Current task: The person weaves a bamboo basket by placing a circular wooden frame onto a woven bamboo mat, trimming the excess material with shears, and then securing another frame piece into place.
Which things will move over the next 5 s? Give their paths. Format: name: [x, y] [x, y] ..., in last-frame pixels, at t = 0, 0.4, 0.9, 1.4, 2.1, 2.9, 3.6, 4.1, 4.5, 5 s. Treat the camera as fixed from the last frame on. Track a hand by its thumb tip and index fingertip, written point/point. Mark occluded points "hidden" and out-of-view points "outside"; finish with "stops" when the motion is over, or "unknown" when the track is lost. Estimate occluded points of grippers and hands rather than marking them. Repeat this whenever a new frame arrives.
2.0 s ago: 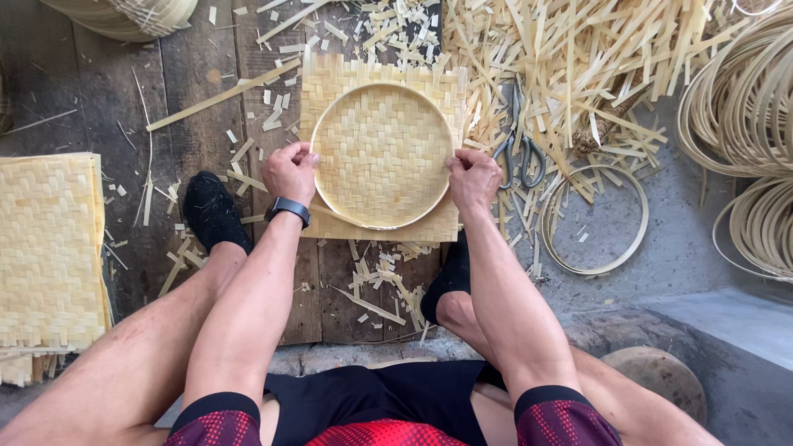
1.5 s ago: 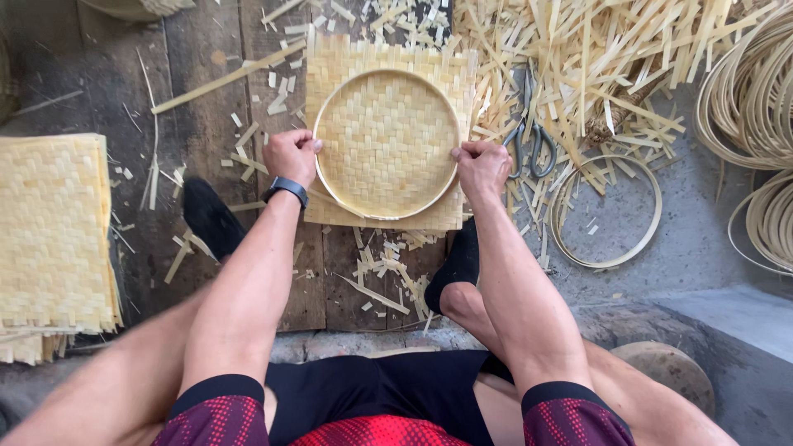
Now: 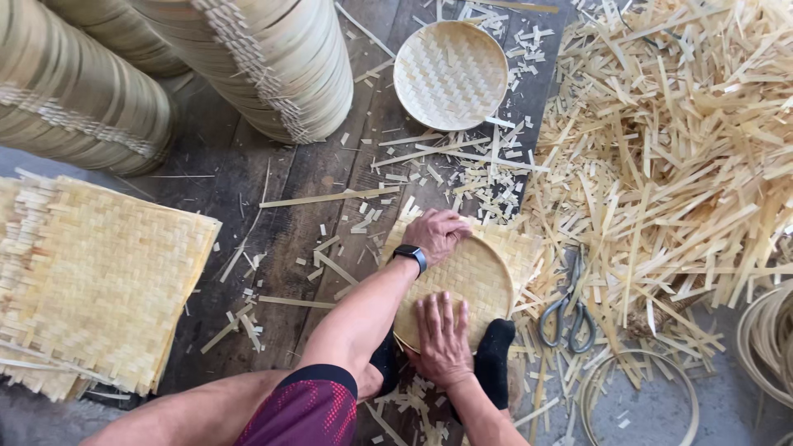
bamboo hoop: [452, 294] [452, 289] [448, 287] [450, 291] [444, 299] [446, 301] [453, 305] [453, 279] [429, 286] [459, 298]
woven bamboo mat: [461, 285] [460, 282] [457, 279] [457, 283] [445, 298] [447, 301] [453, 305] [453, 279] [429, 286] [462, 298]
left hand: [466, 234]/[465, 228] [463, 229]/[464, 225] [465, 229]/[465, 224] [463, 230]/[465, 225] [474, 235]/[462, 238] [472, 230]/[461, 221] [430, 230]/[419, 245] [381, 239]/[373, 248] [374, 242]/[380, 247] [396, 249]/[407, 254]
right hand: [405, 348]/[421, 297] [402, 343]/[418, 298] [401, 342]/[419, 297] [391, 331]/[415, 298] [489, 247]/[489, 246] [487, 235]/[498, 238] [484, 253]/[501, 236] [608, 393]/[617, 387] [484, 306]/[493, 310] [533, 316]/[514, 309]

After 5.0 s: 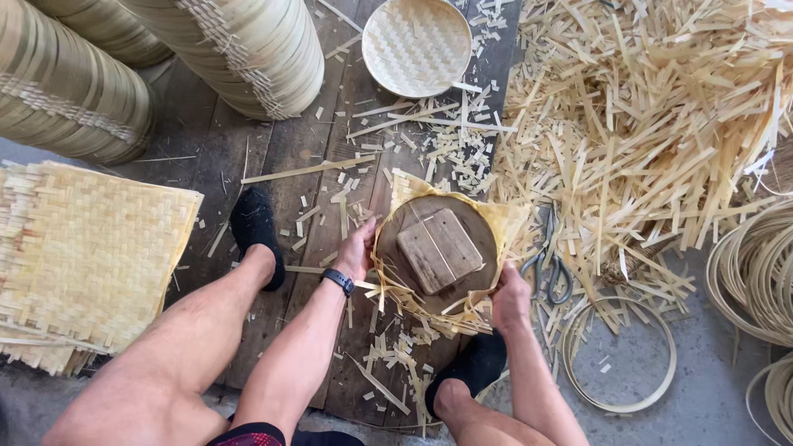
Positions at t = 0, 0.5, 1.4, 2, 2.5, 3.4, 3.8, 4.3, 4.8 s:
bamboo hoop: [439, 255] [412, 257] [422, 258] [435, 259] [419, 272] [413, 272] [413, 276] [405, 280] [404, 276]
woven bamboo mat: [441, 255] [415, 257] [429, 261] [442, 264] [421, 278] [411, 279] [409, 280] [401, 279] [396, 274]
round wooden mold: [439, 253] [414, 257] [420, 259] [433, 260] [422, 271] [415, 272] [415, 276] [407, 280] [406, 276]
metal shears: [548, 258] [530, 245] [546, 291] [515, 264] [496, 276] [489, 270] stops
left hand: [371, 216]/[383, 220] [448, 287]/[399, 226] [444, 301]/[437, 226] [455, 298]/[436, 225] [433, 309]/[433, 236] [450, 293]/[415, 234] [439, 310]/[429, 244] [418, 320]/[433, 254] [439, 281]/[398, 235]
right hand: [508, 261]/[490, 258] [520, 274]/[550, 266] [516, 294]/[535, 294] [510, 285]/[530, 283] [497, 286]/[520, 274] [495, 278]/[516, 265] [496, 274]/[514, 270] [492, 276]/[511, 268] [490, 277]/[505, 267]

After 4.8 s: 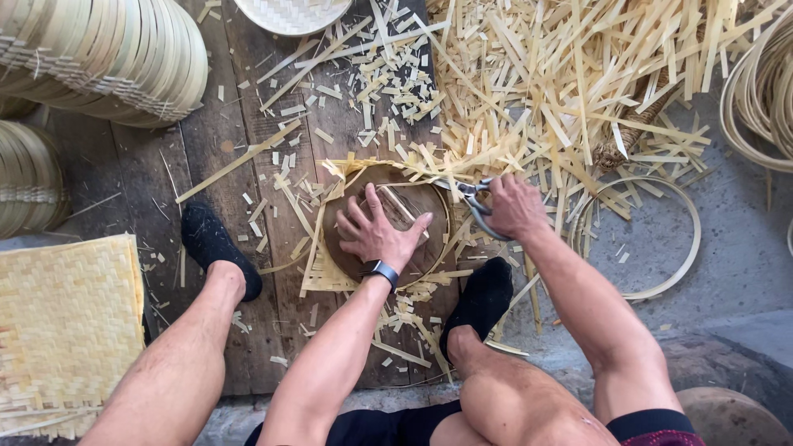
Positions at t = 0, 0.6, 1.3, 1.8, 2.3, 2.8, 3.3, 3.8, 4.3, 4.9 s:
woven bamboo mat: [378, 228] [383, 224] [384, 224] [384, 221] [392, 217] [395, 216] [396, 222] [395, 228] [392, 229] hidden
round wooden mold: [387, 228] [395, 225] [394, 227] [391, 228] [394, 225] [394, 225] [396, 224] [395, 228] [392, 230] [401, 234]
metal shears: [475, 196] [457, 185] [472, 194] [468, 198] [483, 207] [480, 200] [485, 198] [477, 200] [469, 195] [558, 143]
left hand: [424, 223]/[366, 187] [428, 250]/[406, 188] [416, 263]/[422, 200] [408, 270]/[429, 213] [415, 263]/[402, 182] [429, 248]/[392, 184] [419, 264]/[416, 195] [401, 273]/[426, 214] [429, 250]/[400, 189] [423, 219]/[401, 178]
right hand: [482, 203]/[498, 187] [476, 194]/[488, 170] [484, 210]/[507, 185] [491, 202]/[498, 193] [481, 212]/[504, 184] [492, 195]/[506, 189] [492, 196]/[509, 186] [492, 201]/[508, 182] [477, 203]/[499, 180] [547, 181]/[565, 182]

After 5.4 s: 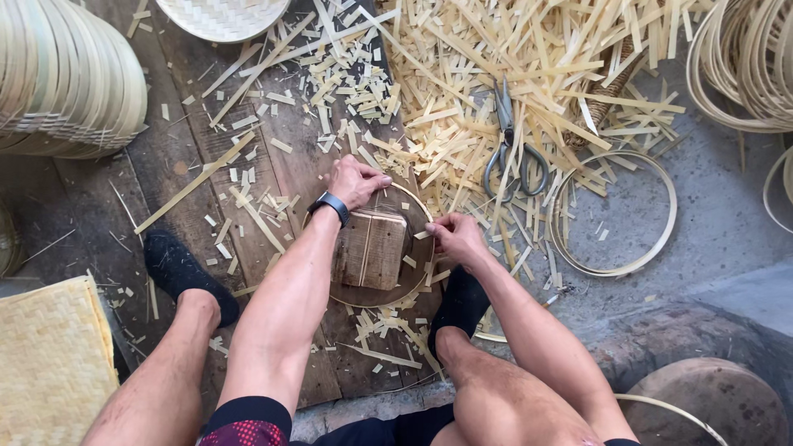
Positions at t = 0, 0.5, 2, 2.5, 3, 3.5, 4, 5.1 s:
bamboo hoop: [374, 243] [370, 244] [359, 214] [386, 197] [353, 203] [262, 191] [355, 209] hidden
woven bamboo mat: hidden hidden hidden [384, 199] [351, 205] [260, 193] [354, 211] hidden
round wooden mold: [373, 245] [373, 245] [361, 211] [401, 224] [421, 232] [372, 208] [365, 206] [365, 206]
left hand: [390, 181]/[377, 177] [349, 168]/[347, 173] [320, 254]/[316, 241] [354, 254]/[349, 210] [300, 220]/[314, 186] [146, 181]/[176, 182] [295, 159]/[298, 156] outside
right hand: [428, 227]/[433, 230] [445, 217]/[444, 223] [414, 232]/[434, 215] [412, 230]/[411, 207] [457, 240]/[439, 222] [434, 216]/[396, 217] [438, 258]/[439, 250] [434, 246]/[434, 240]

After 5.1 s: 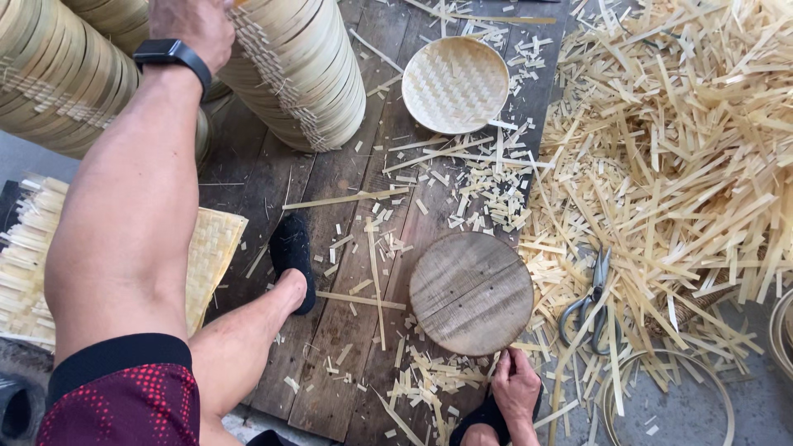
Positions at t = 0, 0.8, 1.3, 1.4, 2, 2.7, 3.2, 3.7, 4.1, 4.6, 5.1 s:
woven bamboo mat: [198, 266] [198, 266] [198, 266] [198, 266] [129, 258] [180, 229] [456, 285] [447, 283] [461, 271] [459, 283] [459, 283]
bamboo hoop: [669, 405] [669, 405] [669, 405] [669, 405] [669, 405] [669, 405] [669, 405] [669, 405] [669, 405] [693, 429] outside
left hand: [216, 1]/[221, 11] [206, 5]/[215, 20] [219, 53]/[204, 19] [239, 157]/[215, 113] [151, 271]/[140, 273] [195, 233]/[192, 247] [445, 383]/[458, 350] [387, 269]/[381, 265] [425, 342]/[460, 299] [427, 346]/[458, 304] [430, 340]/[454, 291]
right hand: [505, 352]/[505, 347] [508, 345]/[509, 341] [513, 344]/[513, 339] [518, 342]/[512, 339] [480, 355]/[470, 362] [485, 351]/[476, 364] [507, 315]/[507, 312] [501, 307]/[505, 304] [511, 302]/[519, 302] [601, 411]/[632, 416] outside

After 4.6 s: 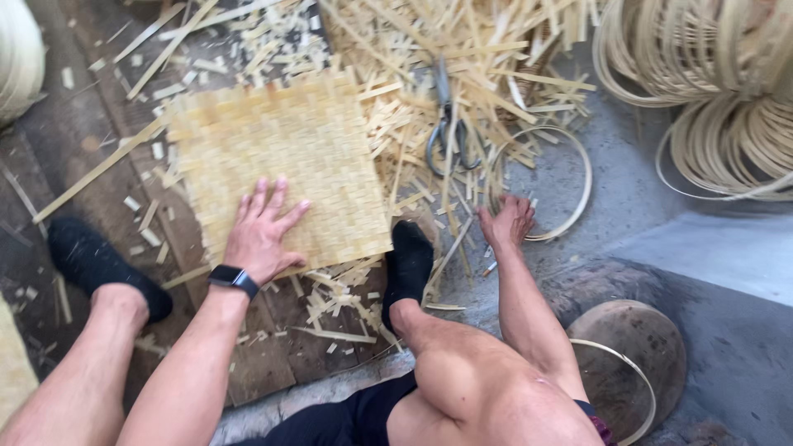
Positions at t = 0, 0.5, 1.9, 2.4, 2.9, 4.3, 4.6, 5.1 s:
bamboo hoop: [540, 183] [570, 185] outside [220, 359] [184, 395] [205, 258] [241, 213] [253, 199]
left hand: [304, 262]/[307, 204] [300, 257]/[295, 195] [192, 192]/[237, 265] [125, 169]/[162, 191] [148, 186]/[168, 210] [149, 197]/[178, 198] [213, 204]/[198, 186] [222, 199]/[207, 194]
right hand: [482, 210]/[504, 199] [544, 225]/[542, 223] [256, 275]/[251, 254] [431, 121]/[394, 131] [396, 142]/[388, 180] [370, 149]/[369, 152] [358, 162]/[363, 152] [364, 161]/[369, 154]

